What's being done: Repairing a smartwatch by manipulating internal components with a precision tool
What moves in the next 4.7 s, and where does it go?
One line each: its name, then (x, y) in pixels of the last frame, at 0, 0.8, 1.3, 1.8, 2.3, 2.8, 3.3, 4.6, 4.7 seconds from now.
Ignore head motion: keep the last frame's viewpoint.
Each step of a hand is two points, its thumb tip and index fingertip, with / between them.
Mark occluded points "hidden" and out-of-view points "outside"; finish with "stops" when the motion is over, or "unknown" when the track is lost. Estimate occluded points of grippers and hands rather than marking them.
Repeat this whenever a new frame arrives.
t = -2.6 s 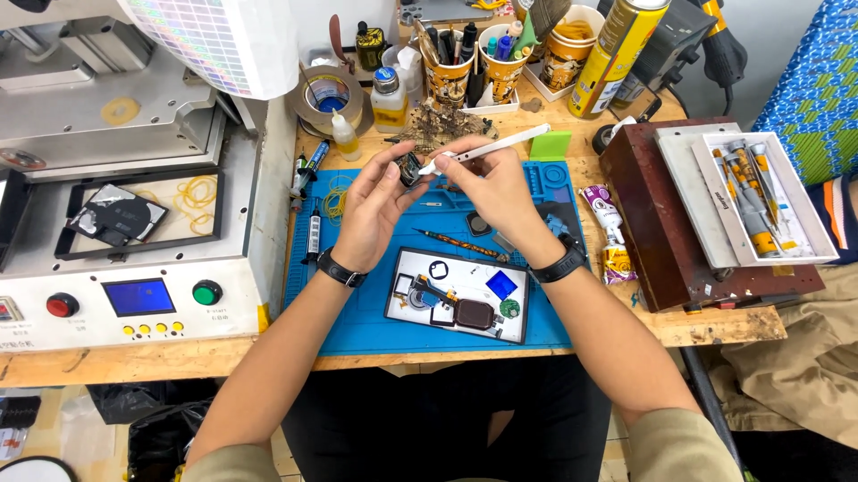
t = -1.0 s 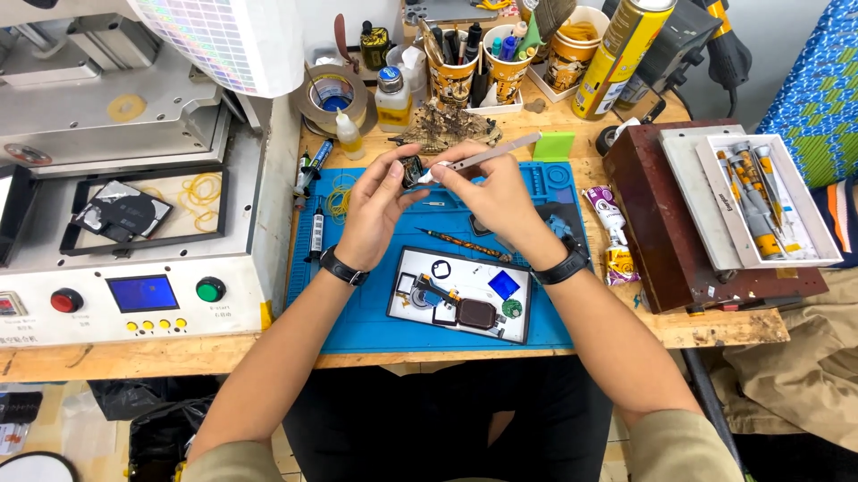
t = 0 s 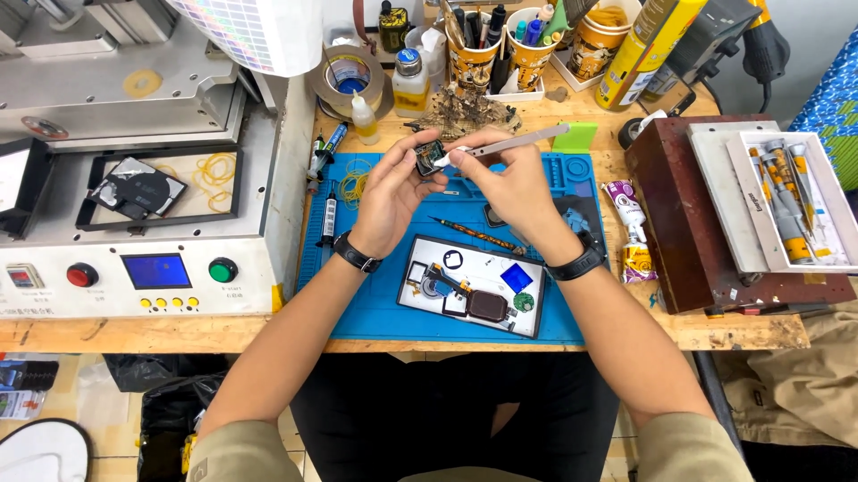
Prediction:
open black smartwatch body: (430, 157) (429, 158) (436, 163) (428, 157) (433, 161) (432, 158) (436, 164) (460, 199) (460, 198)
metal tweezers with white swab tip: (504, 145) (505, 144) (507, 148) (505, 146) (499, 150) (509, 143) (509, 141) (522, 175) (524, 175)
left hand: (410, 153)/(433, 131) (410, 153)/(432, 132) (420, 156)/(441, 134) (412, 154)/(431, 132) (418, 162)/(435, 137) (417, 159)/(434, 136) (420, 158)/(439, 138) (468, 215)/(465, 173) (469, 214)/(465, 174)
right hand: (447, 153)/(448, 145) (453, 148)/(450, 142) (458, 141)/(447, 136) (453, 150)/(449, 146) (446, 160)/(443, 155) (454, 148)/(452, 141) (457, 147)/(455, 139) (477, 177)/(476, 172) (478, 177)/(477, 172)

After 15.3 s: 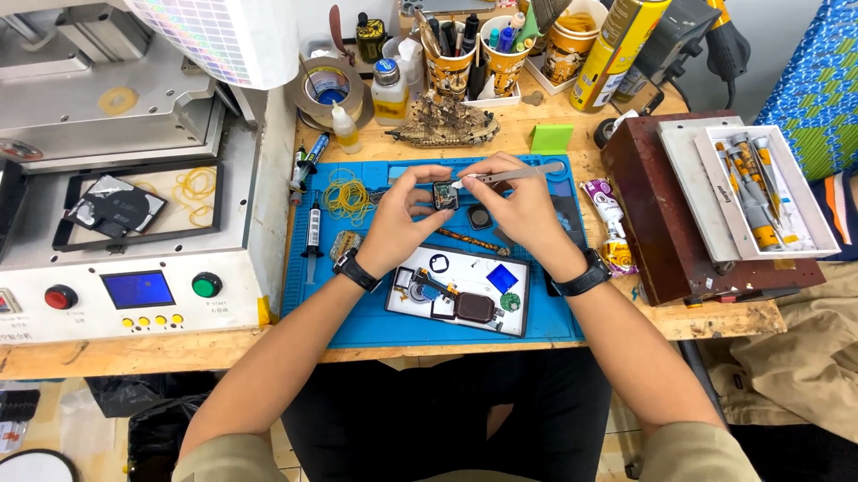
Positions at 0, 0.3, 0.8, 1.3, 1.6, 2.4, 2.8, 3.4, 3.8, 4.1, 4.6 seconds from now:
metal tweezers with white swab tip: (509, 175) (509, 175) (508, 175) (509, 176) (506, 178) (505, 176) (507, 181) (505, 179) (499, 181) (493, 186) (498, 177)
left hand: (447, 211)/(445, 172) (447, 213)/(447, 171) (449, 213)/(448, 171) (449, 213)/(448, 169) (450, 215)/(450, 171) (446, 210)/(443, 169) (453, 216)/(451, 171) (456, 219)/(451, 171) (455, 223)/(446, 169) (457, 228)/(446, 174) (452, 218)/(435, 159)
right hand: (466, 177)/(461, 171) (463, 179)/(461, 173) (465, 177)/(460, 171) (464, 177)/(459, 172) (461, 180)/(457, 175) (459, 189)/(454, 183) (458, 186)/(451, 179) (460, 185)/(456, 178) (454, 191)/(450, 182) (449, 196)/(445, 187) (453, 182)/(449, 176)

